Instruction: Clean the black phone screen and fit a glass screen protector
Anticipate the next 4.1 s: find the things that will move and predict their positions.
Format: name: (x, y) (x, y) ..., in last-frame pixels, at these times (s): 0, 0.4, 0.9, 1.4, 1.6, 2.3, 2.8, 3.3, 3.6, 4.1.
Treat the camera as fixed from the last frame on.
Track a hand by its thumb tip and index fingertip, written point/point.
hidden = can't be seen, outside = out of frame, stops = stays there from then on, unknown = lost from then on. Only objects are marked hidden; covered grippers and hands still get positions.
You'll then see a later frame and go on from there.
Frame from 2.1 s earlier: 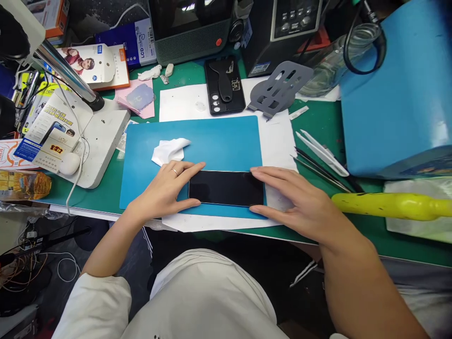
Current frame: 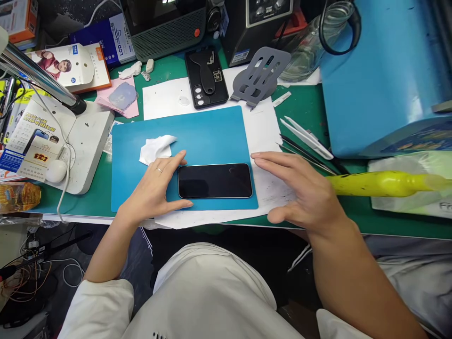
left hand: (194, 206)/(190, 150) (189, 204)/(186, 148) (189, 201)/(186, 155) (187, 199)/(187, 155) (186, 198)/(188, 154) (186, 196)/(189, 151) (186, 197)/(189, 153) (177, 179)/(179, 149) (158, 158)/(158, 158) (158, 158)/(156, 164)
right hand: (262, 218)/(255, 158) (251, 219)/(236, 169) (185, 235)/(179, 190) (206, 226)/(196, 185) (219, 224)/(208, 184) (232, 192)/(221, 187) (249, 184)/(235, 184) (270, 186)/(254, 179) (263, 188)/(253, 175) (261, 190)/(252, 176)

